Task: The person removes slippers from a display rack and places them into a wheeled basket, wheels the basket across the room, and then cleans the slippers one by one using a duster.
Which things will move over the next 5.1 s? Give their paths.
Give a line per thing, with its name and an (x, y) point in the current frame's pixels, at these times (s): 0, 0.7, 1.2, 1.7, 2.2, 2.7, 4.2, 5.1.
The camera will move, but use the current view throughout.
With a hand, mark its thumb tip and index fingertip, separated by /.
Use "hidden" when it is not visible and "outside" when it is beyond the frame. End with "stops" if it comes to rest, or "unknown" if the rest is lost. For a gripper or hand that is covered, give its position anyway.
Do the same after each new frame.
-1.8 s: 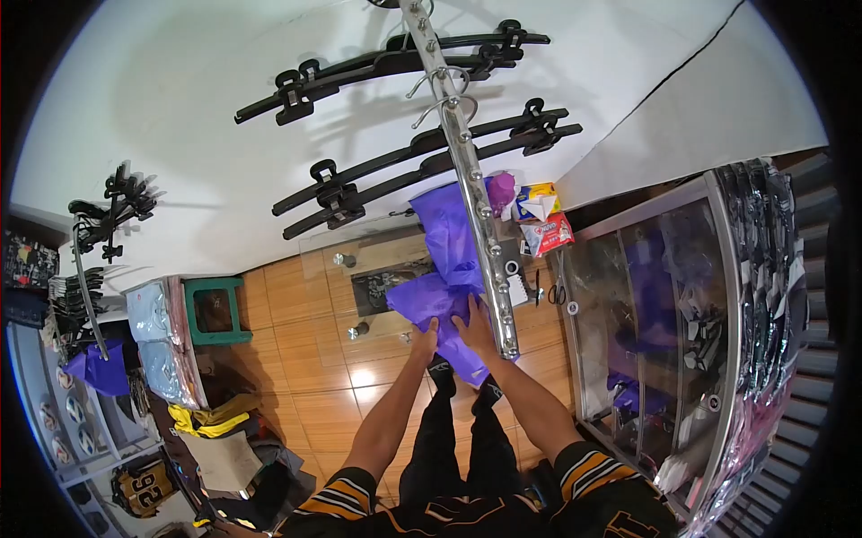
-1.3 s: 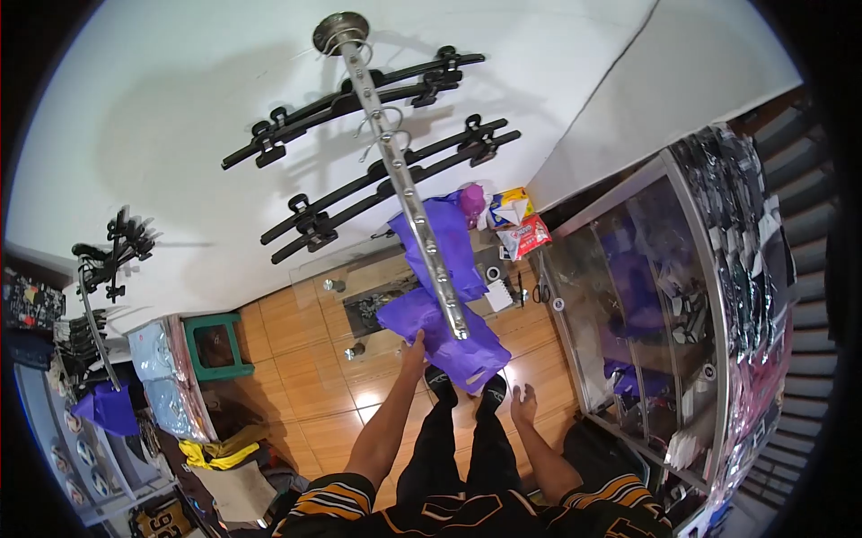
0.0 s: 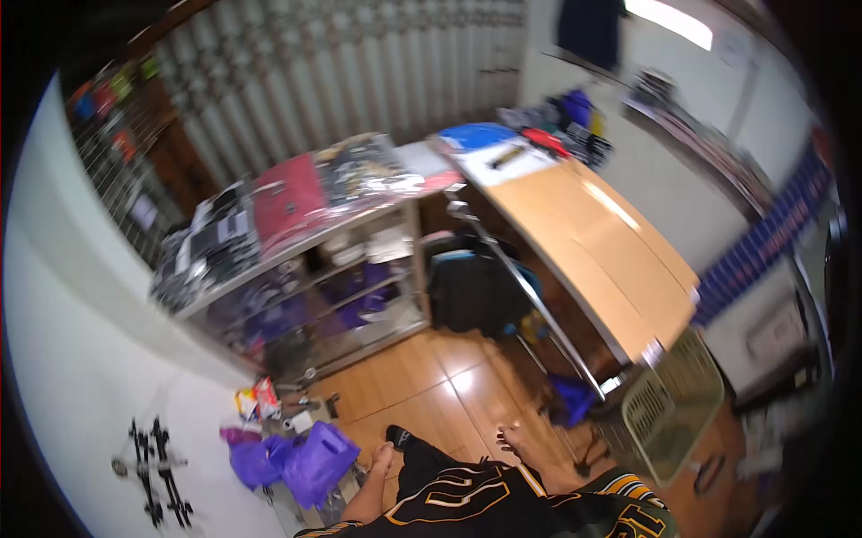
green wheeled basket: (671, 406) (671, 406) (671, 406) (671, 406) (659, 403) (668, 406) (717, 417) (740, 436)
left hand: (389, 442)/(393, 443) (579, 447)/(577, 444) (645, 463)/(642, 461) (682, 481)/(680, 477) (704, 503)/(701, 490) (688, 505)/(690, 495) (659, 448)/(662, 424) (708, 403)/(712, 385)
right hand: (499, 428)/(497, 429) (583, 528)/(579, 527) (643, 513)/(642, 513) (695, 491)/(700, 489) (711, 471)/(718, 458) (704, 484)/(716, 470) (665, 467)/(661, 476) (712, 416)/(706, 427)

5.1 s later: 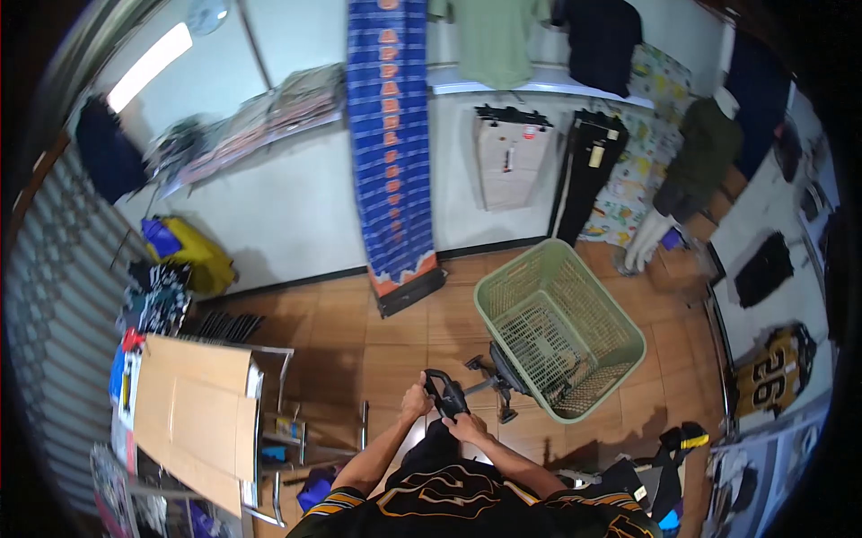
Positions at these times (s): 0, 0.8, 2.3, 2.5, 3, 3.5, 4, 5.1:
green wheeled basket: (558, 331) (646, 326) (738, 408) (739, 422) (741, 453) (740, 468) stops
left hand: (433, 398)/(422, 372) (548, 313)/(548, 291) (713, 348)/(720, 337) (720, 360)/(729, 350) (733, 385)/(742, 384) (735, 401)/(744, 403) (742, 402)/(750, 404) (744, 400)/(750, 400)
right hand: (443, 418)/(457, 423) (543, 338)/(550, 348) (707, 358)/(701, 369) (713, 370)/(709, 379) (730, 400)/(725, 409) (736, 416)/(730, 427) (740, 417)/(735, 430) (744, 419)/(737, 431)

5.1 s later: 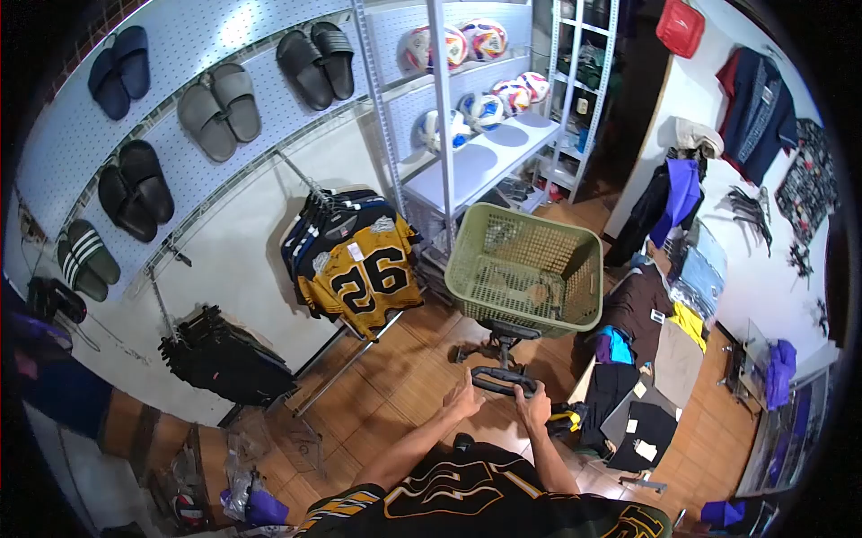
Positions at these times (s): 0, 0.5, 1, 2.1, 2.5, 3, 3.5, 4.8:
green wheeled basket: (524, 270) (536, 285) stops
black slipper pair: (315, 63) (315, 63) (315, 63) (380, 60) (527, 215) (553, 307) (548, 318) (546, 318)
left hand: (482, 400)/(464, 370) (405, 317)/(382, 299) (320, 124)/(304, 114) (356, 103)/(343, 85) (491, 236)/(489, 217) (524, 316)/(522, 306) (525, 329)/(522, 318) (232, 180)/(219, 173)
right hand: (517, 387)/(536, 383) (464, 286)/(477, 270) (357, 106)/(364, 98) (414, 94)/(427, 85) (539, 261)/(550, 261) (561, 339)/(566, 337) (552, 349)/(560, 351) (288, 152)/(292, 140)

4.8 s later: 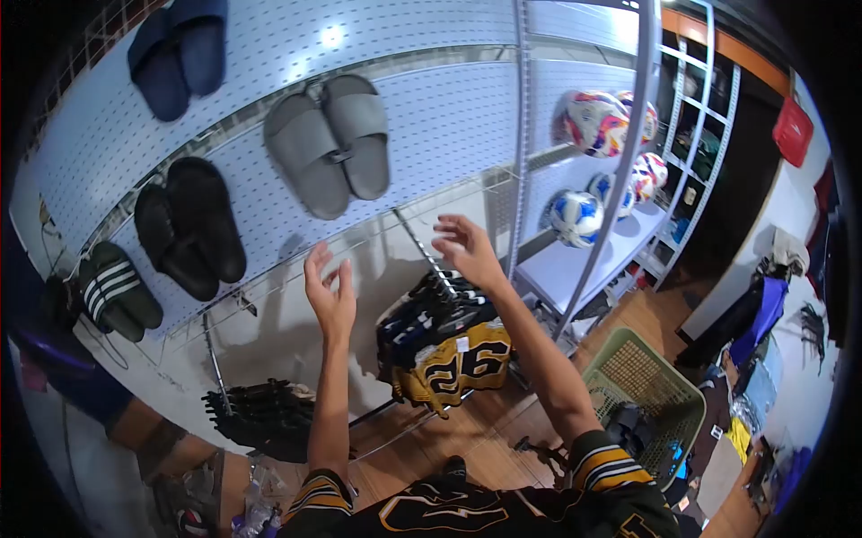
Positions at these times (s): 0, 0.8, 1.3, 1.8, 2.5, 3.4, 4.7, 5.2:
gray slipper pair: (327, 143) (343, 137) (578, 272) (623, 410) (602, 405) stops
black slipper pair: (190, 229) (190, 229) (190, 229) (190, 229) (190, 229) (190, 229) (170, 231) (398, 290)
left hand: (346, 263)/(325, 245) (329, 226)/(300, 199) (530, 323)/(521, 291) (595, 417)/(593, 400) (576, 412)/(575, 398) (572, 402)/(570, 392) (184, 311)/(159, 292) (351, 354)/(331, 327)
right hand: (437, 242)/(440, 220) (410, 193)/(416, 155) (602, 339)/(616, 321) (623, 441)/(632, 436) (597, 435)/(604, 430) (592, 397)/(594, 392) (220, 278)/(220, 232) (442, 346)/(460, 325)

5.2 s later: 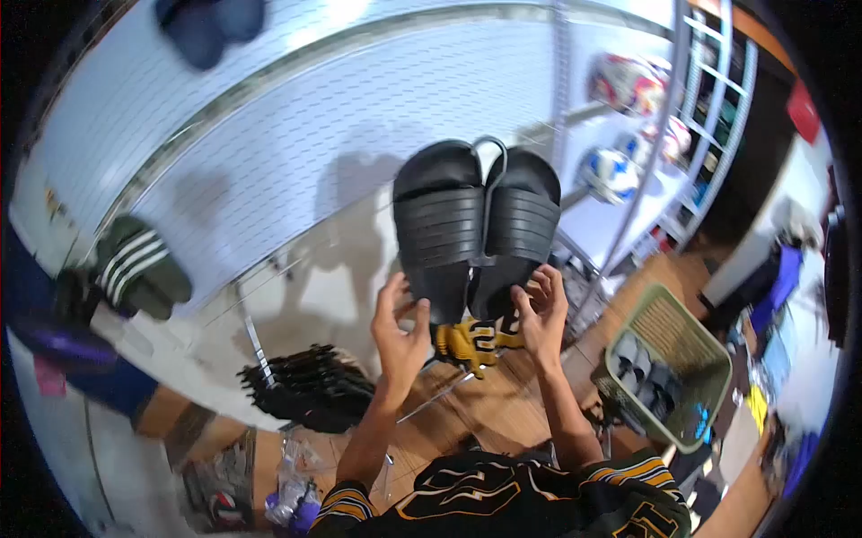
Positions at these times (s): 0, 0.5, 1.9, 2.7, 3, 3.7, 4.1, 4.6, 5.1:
black slipper pair: (475, 231) (683, 368) (666, 394) stops
green white-striped slipper pair: (141, 268) (141, 268) (141, 268) (141, 268) (139, 268) (144, 334) (469, 319) (658, 366) (632, 365)
left hand: (426, 303)/(402, 274) (658, 375)/(660, 357) (640, 391)/(639, 380) (186, 364)/(175, 359) (160, 318)/(142, 316) (157, 386)/(136, 386) (424, 371)/(405, 340) (639, 369)/(640, 352) (624, 370)/(621, 356)
right hand: (516, 290)/(533, 268) (684, 404)/(691, 397) (649, 373)/(655, 366) (223, 326)/(213, 307) (181, 298)/(181, 257) (199, 353)/(189, 317) (510, 364)/(522, 342) (669, 395)/(676, 390) (647, 385)/(653, 383)

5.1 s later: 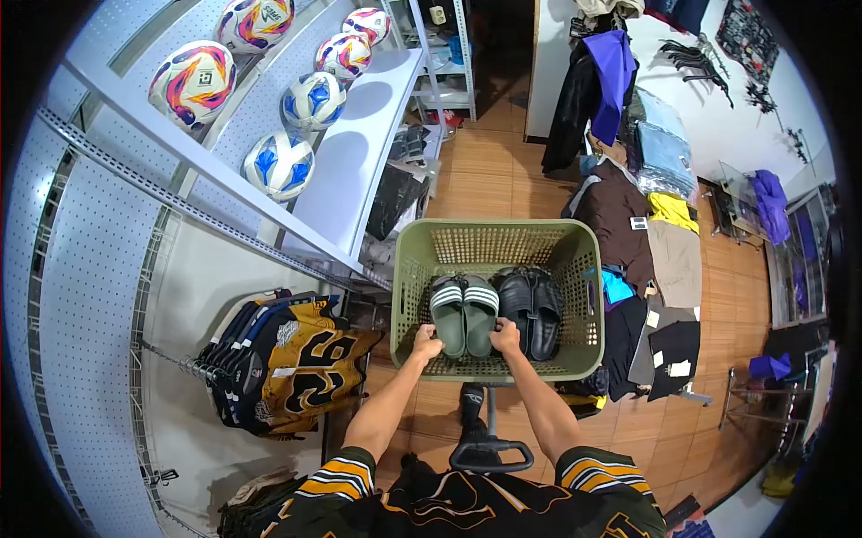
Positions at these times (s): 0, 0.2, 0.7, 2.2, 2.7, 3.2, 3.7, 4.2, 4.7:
navy blue slipper pair: hidden hidden hidden hidden hidden hidden (458, 291) (504, 320) (506, 322)
right hand: (489, 332)/(498, 319) (491, 334)/(495, 322) (480, 340)/(483, 329) unknown

